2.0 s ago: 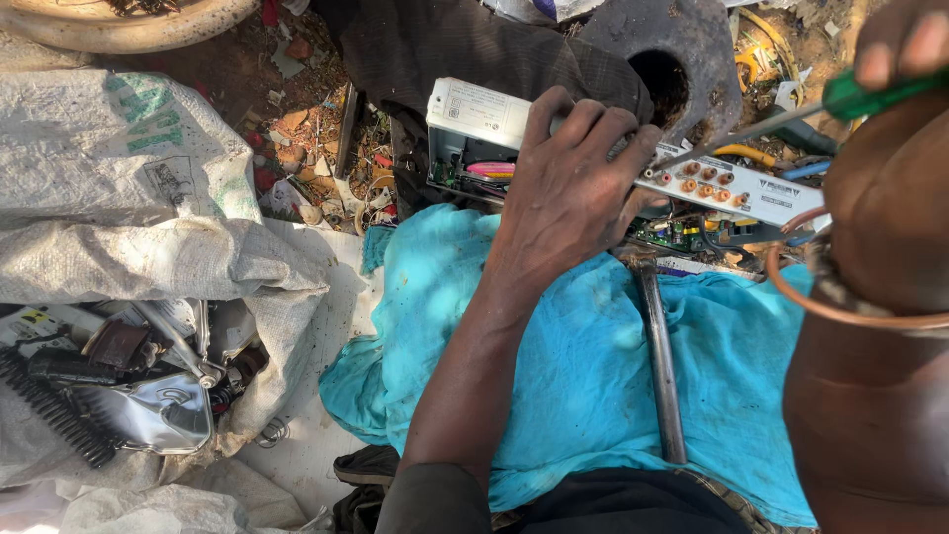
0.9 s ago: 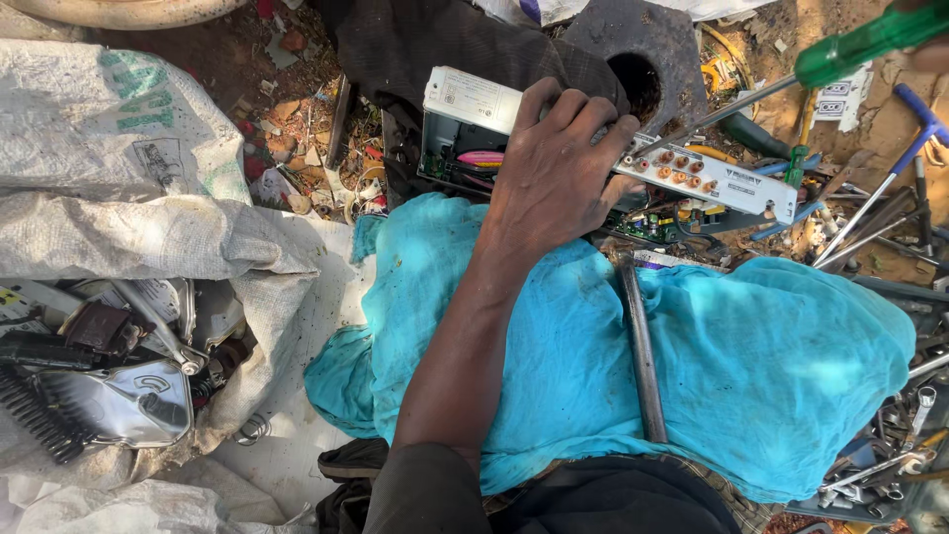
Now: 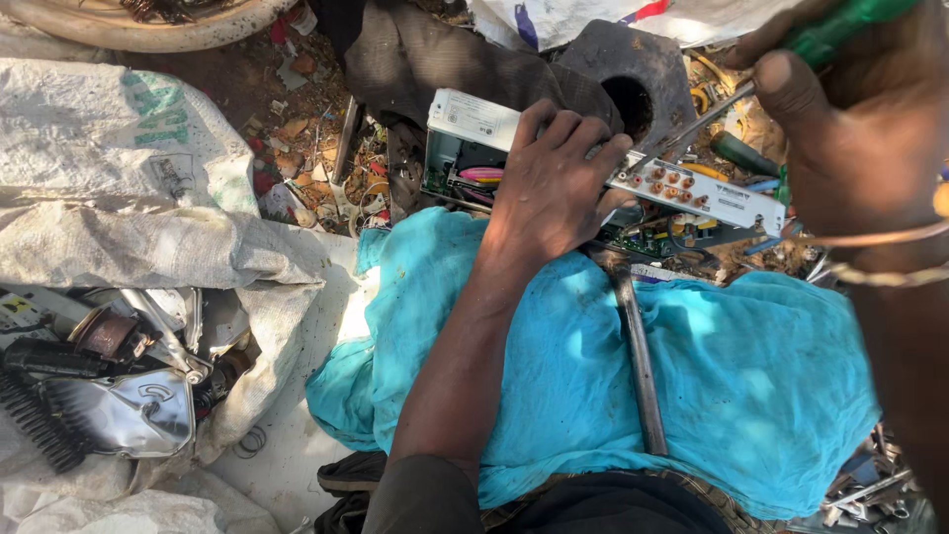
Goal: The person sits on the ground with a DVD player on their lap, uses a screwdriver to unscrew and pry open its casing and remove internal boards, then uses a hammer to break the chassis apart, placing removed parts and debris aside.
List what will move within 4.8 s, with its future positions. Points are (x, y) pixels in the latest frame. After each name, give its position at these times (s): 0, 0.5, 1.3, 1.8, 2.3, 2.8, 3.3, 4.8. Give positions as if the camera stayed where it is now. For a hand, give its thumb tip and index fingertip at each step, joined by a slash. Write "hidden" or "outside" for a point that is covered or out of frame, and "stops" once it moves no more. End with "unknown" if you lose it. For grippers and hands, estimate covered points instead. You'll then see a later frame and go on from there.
silver DVD player chassis: (596, 178) (594, 177) (587, 177) (582, 176) (579, 186) (560, 198) (549, 192) (572, 186)
long green-handled screwdriver: (771, 77) (787, 89) (799, 93) (767, 134) (704, 160) (674, 177) (681, 172) (749, 157)
left hand: (638, 203)/(627, 136) (629, 207)/(621, 139) (617, 205)/(615, 140) (608, 185)/(615, 155) (598, 181)/(595, 173) (567, 189)/(568, 172) (149, 254)/(98, 245) (627, 219)/(652, 175)
right hand: (768, 49)/(794, 19) (687, 119)/(716, 80) (701, 128)/(728, 94) (760, 172)/(763, 170) (706, 185)/(713, 175) (673, 197)/(682, 181) (680, 191)/(688, 181) (706, 170)/(759, 144)

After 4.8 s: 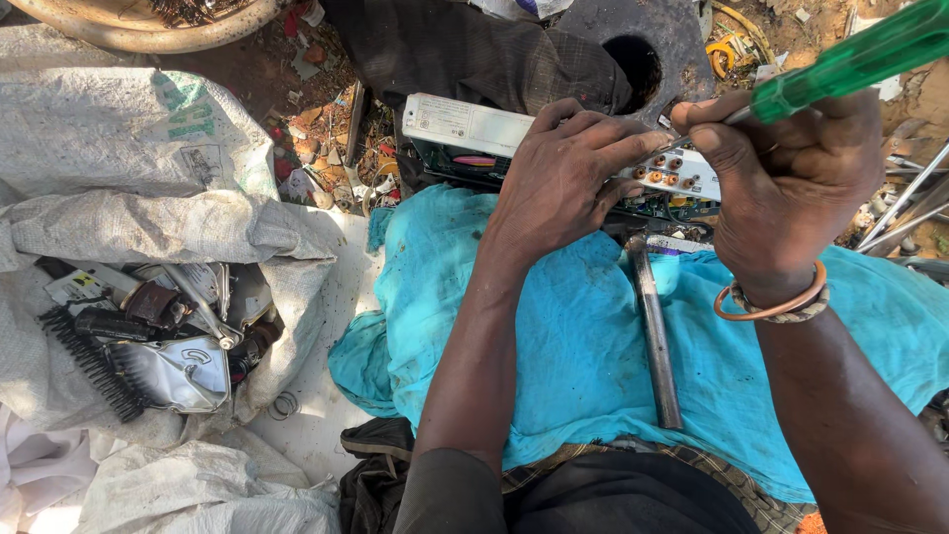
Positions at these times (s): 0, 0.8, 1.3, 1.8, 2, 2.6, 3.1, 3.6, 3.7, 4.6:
silver DVD player chassis: (578, 156) (585, 155) (595, 159) (602, 149) (601, 153) (606, 161) (603, 157) (601, 149) (600, 153) (604, 161)
long green-handled screwdriver: (756, 108) (772, 115) (784, 117) (769, 82) (799, 102) (833, 110) (783, 125) (812, 113) (841, 104) (868, 123)
left hand: (638, 188)/(662, 139) (643, 184)/(664, 135) (654, 195)/(665, 134) (658, 178)/(664, 117) (658, 187)/(666, 124) (661, 185)/(677, 132) (643, 188)/(669, 126) (652, 184)/(671, 122) (653, 187)/(672, 124) (660, 195)/(679, 137)
right hand: (711, 127)/(765, 93) (719, 131)/(785, 106) (753, 142)/(856, 56) (749, 83)/(799, 33) (776, 129)/(822, 108) (882, 94)/(883, 113) (808, 108)/(821, 115) (864, 122)/(898, 103) (868, 135)/(899, 113) (830, 131)/(863, 107)

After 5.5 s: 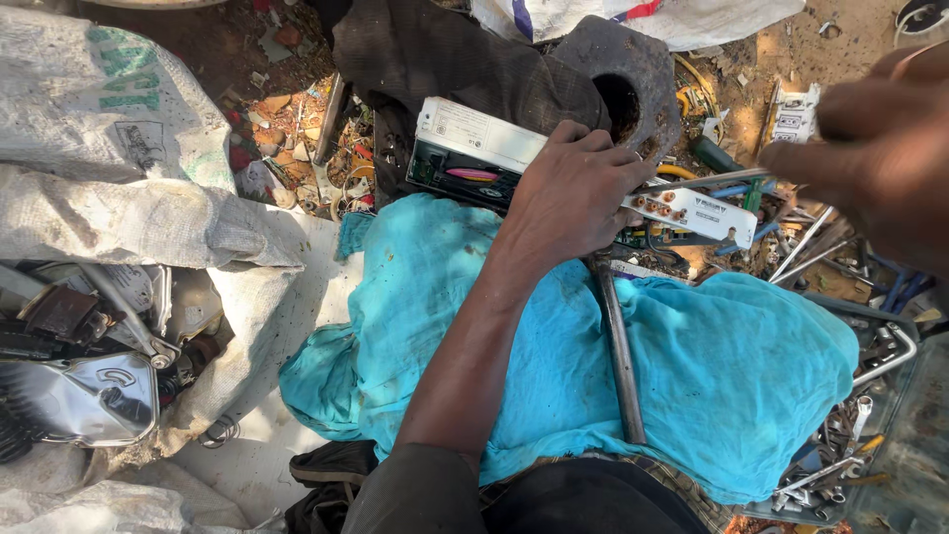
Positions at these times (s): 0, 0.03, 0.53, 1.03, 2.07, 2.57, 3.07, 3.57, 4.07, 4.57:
silver DVD player chassis: (581, 184) (581, 183) (579, 181) (579, 179) (559, 163) (553, 163) (557, 172) (553, 165) (554, 181) (548, 184)
long green-handled screwdriver: (771, 172) (789, 170) (773, 166) (751, 135) (703, 131) (701, 122) (823, 141) (715, 136) (728, 152) (835, 202)
left hand: (626, 223)/(648, 166) (625, 223)/(648, 167) (625, 223)/(646, 171) (620, 211)/(650, 170) (588, 181)/(590, 136) (580, 167)/(586, 148) (579, 168)/(582, 150) (491, 138)/(487, 125) (528, 197)/(526, 154) (605, 218)/(665, 168)
right hand: (785, 207)/(771, 142) (781, 200)/(782, 154) (775, 212)/(790, 172) (789, 157)/(805, 82) (695, 143)/(714, 117) (648, 132)/(675, 112) (778, 145)/(802, 132) (705, 149)/(702, 144) (704, 163)/(708, 156) (780, 199)/(812, 198)

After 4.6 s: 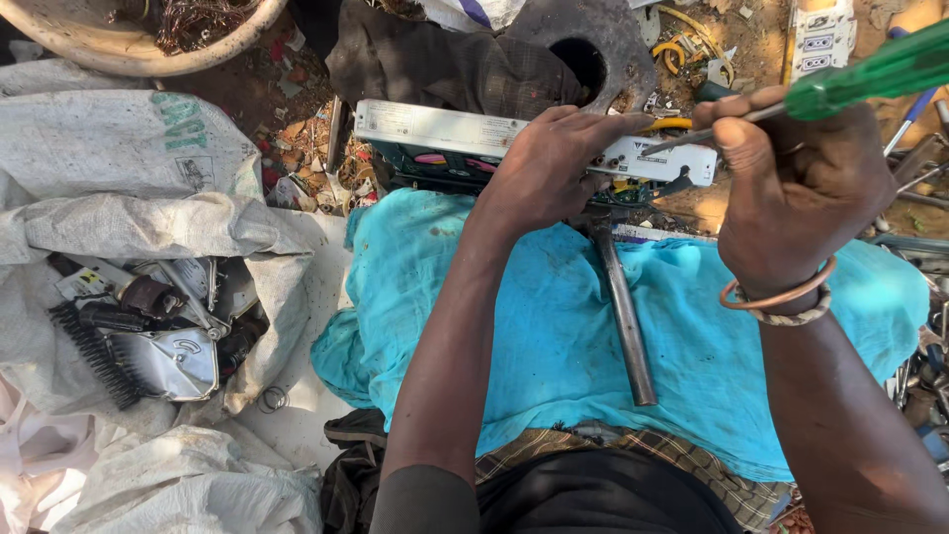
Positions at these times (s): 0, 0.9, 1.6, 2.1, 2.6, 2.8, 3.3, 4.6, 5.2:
silver DVD player chassis: (531, 156) (541, 129) (538, 142) (542, 160) (542, 165) (544, 164) stops
long green-handled screwdriver: (793, 104) (784, 40) (729, 28) (745, 91) (744, 73) (750, 80) (739, 80) (742, 95) (777, 117)
left hand: (597, 181)/(643, 117) (591, 143)/(629, 87) (609, 162)/(639, 100) (623, 191)/(647, 124) (597, 178)/(655, 135) (599, 183)/(649, 135) (646, 185)/(626, 126) (644, 193)/(631, 131) (646, 191)/(633, 131)
right hand: (734, 115)/(767, 105) (737, 59)/(768, 45) (728, 52)/(756, 40) (740, 36)/(756, 29) (756, 29)/(764, 29) (755, 37)/(762, 38) (751, 92)/(751, 97) (889, 23)/(848, 62) (859, 100)/(857, 70)

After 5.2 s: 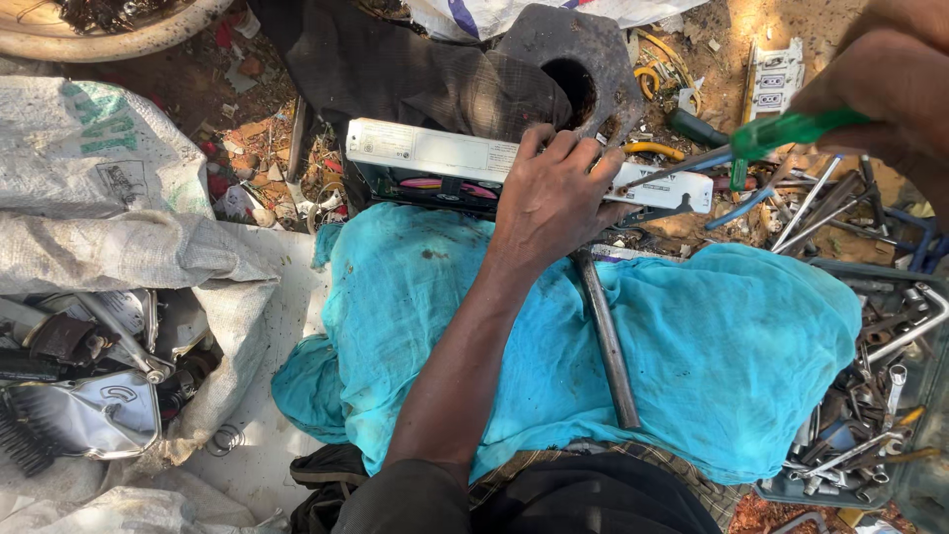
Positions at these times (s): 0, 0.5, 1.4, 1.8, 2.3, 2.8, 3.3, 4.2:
silver DVD player chassis: (526, 175) (525, 177) (525, 177) (514, 174) (516, 178) (497, 166) (508, 160) (519, 167)
long green-handled screwdriver: (738, 148) (746, 148) (759, 134) (719, 152) (789, 147) (689, 106) (688, 97) (686, 249)
left hand: (625, 214)/(615, 155) (620, 211)/(612, 150) (612, 219)/(617, 161) (609, 197)/(608, 164) (598, 183)/(592, 170) (320, 213)/(308, 206) (453, 186)/(413, 133) (476, 174)/(485, 123)
right hand: (812, 142)/(809, 113) (805, 165)/(810, 124) (698, 140)/(740, 105) (652, 157)/(670, 133) (695, 145)/(710, 122) (653, 125)/(648, 118) (667, 114)/(660, 105) (563, 270)/(574, 262)

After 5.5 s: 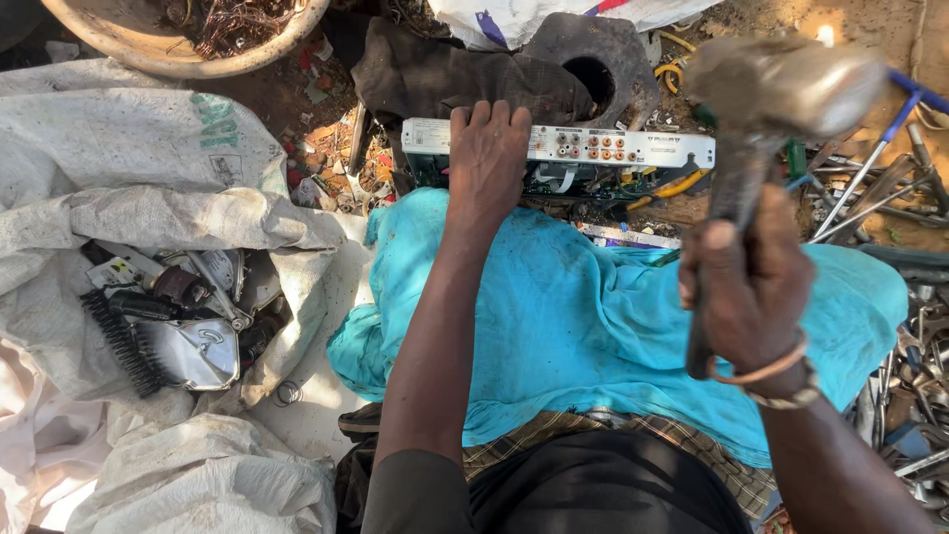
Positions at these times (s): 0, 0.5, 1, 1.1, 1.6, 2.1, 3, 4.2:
silver DVD player chassis: (556, 157) (558, 163) (558, 161) (557, 155) (542, 148) (545, 151) (530, 121) (528, 132)
metal-handled hammer: (738, 193) (636, 231) (643, 243) (659, 283) (672, 291) (604, 308) stops
green circuit board: (611, 184) (611, 184) (611, 184) (611, 184) (611, 184) (609, 195) (635, 214) (740, 258)
left hand: (509, 152)/(519, 135) (513, 149)/(523, 137) (522, 160)/(521, 130) (543, 174)/(525, 127) (547, 159)/(508, 121) (542, 161)/(504, 124) (499, 92)/(472, 62) (503, 96)/(497, 52)
right hand: (698, 224)/(718, 159) (626, 219)/(636, 164) (631, 237)/(630, 197) (653, 271)/(641, 242) (655, 276)/(653, 267) (578, 213)/(613, 189) (615, 230)/(635, 218) (695, 328)/(696, 322)

